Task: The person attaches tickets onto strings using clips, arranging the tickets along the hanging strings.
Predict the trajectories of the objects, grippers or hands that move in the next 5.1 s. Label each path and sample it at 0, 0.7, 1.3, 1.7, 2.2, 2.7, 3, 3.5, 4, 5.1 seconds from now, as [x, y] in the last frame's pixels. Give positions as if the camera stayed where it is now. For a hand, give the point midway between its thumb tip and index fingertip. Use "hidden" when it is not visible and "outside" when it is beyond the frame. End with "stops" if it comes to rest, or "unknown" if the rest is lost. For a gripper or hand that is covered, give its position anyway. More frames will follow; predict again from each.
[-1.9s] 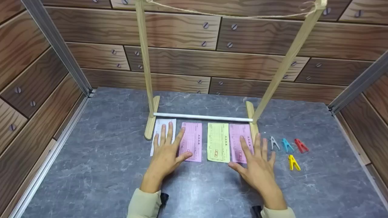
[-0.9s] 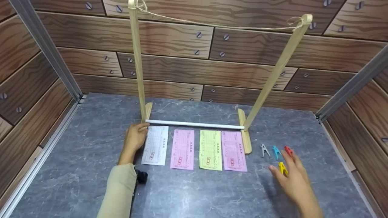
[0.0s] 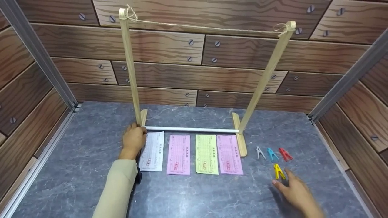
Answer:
white ticket: [152, 151] [154, 150] [151, 145] [148, 141] [145, 135] [147, 122] [145, 106] [146, 84] [146, 59] [136, 46]
yellow clip: [279, 172] [279, 172] [275, 166] [274, 161] [272, 155] [272, 138] [265, 126] [252, 111] [231, 95] [184, 41]
left hand: [153, 135] [152, 133] [147, 128] [149, 123] [148, 114] [151, 101] [150, 86] [149, 66] [146, 38] [139, 25]
right hand: [282, 175] [283, 180] [283, 169] [280, 160] [279, 149] [277, 129] [272, 118] [258, 106] [239, 92] [194, 37]

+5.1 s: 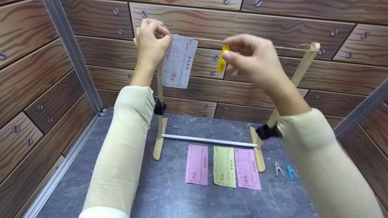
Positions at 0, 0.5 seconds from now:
yellow clip: [222, 59] [201, 28]
right hand: [228, 55] [208, 28]

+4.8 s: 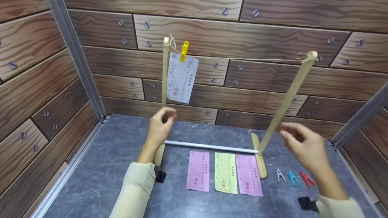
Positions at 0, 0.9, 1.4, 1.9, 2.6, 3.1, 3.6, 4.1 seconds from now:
pink ticket: [198, 171] [198, 171] [199, 171] [199, 168] [196, 166] [197, 166] [196, 166] [195, 164]
grey clip: [280, 176] [280, 176] [280, 176] [282, 176] [282, 178] [279, 180] [283, 182] [289, 186]
left hand: [180, 118] [195, 152] [198, 155] [197, 155] [195, 151] [195, 152] [193, 151] [193, 149]
right hand: [283, 132] [288, 174] [285, 182] [285, 184] [288, 182] [287, 182] [289, 179] [295, 181]

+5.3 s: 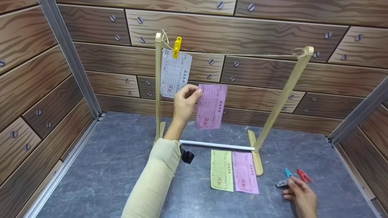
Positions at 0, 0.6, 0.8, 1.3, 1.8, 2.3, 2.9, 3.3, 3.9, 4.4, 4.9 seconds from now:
pink ticket: [211, 106] [209, 87] [209, 84] [208, 79] [209, 80] [209, 79] [207, 77] [209, 78] [208, 77] [206, 79] [207, 81]
grey clip: [283, 183] [283, 182] [284, 181] [281, 140] [264, 112] [252, 70] [227, 48] [217, 47] [210, 51] [209, 52] [207, 54]
left hand: [206, 95] [204, 74] [205, 70] [204, 68] [202, 66] [202, 66] [200, 65] [202, 64] [202, 63] [201, 65] [200, 71]
right hand: [292, 179] [293, 178] [293, 177] [289, 140] [272, 111] [258, 70] [234, 47] [222, 44] [215, 47] [213, 50] [219, 51]

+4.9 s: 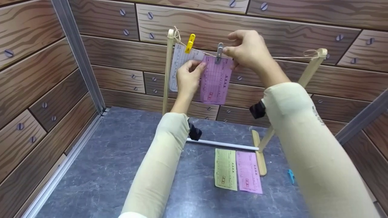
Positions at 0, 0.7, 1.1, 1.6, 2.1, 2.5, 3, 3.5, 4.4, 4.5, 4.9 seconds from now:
pink ticket: [216, 80] [228, 78] stops
yellow-green ticket: [226, 170] [226, 170] [226, 170] [226, 170] [226, 170] [226, 170] [227, 170] [229, 169] [228, 170] [228, 169] [228, 156]
blue clip: [292, 176] [292, 176] [292, 176] [292, 176] [292, 176] [292, 176] [292, 176] [296, 176] [295, 177] [295, 176] [303, 171]
left hand: [210, 69] [200, 109] [212, 134] [219, 151] [218, 150] [219, 149] [220, 151] [221, 153] [220, 149] [221, 148] [225, 137]
right hand: [231, 49] [267, 79] [282, 133] [298, 168] [300, 186] [299, 185] [297, 185] [298, 185] [300, 183] [300, 182] [308, 171]

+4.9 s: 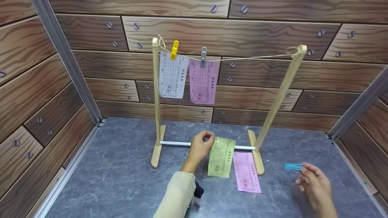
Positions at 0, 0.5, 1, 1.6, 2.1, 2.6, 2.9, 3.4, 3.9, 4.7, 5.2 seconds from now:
yellow-green ticket: [221, 157] [224, 145] [224, 134] [228, 125] [230, 116] [234, 102] [236, 92] [233, 87] [235, 86] stops
blue clip: [294, 167] [298, 154] [298, 144] [299, 131] [294, 116] [282, 99] [272, 86] [262, 58] [246, 52] [238, 54] [236, 56]
left hand: [219, 139] [221, 126] [221, 117] [223, 107] [227, 95] [228, 81] [228, 74] [225, 70] [226, 68] stops
right hand: [304, 166] [308, 152] [307, 140] [307, 128] [301, 112] [289, 96] [279, 83] [269, 56] [252, 49] [244, 51] [242, 53]

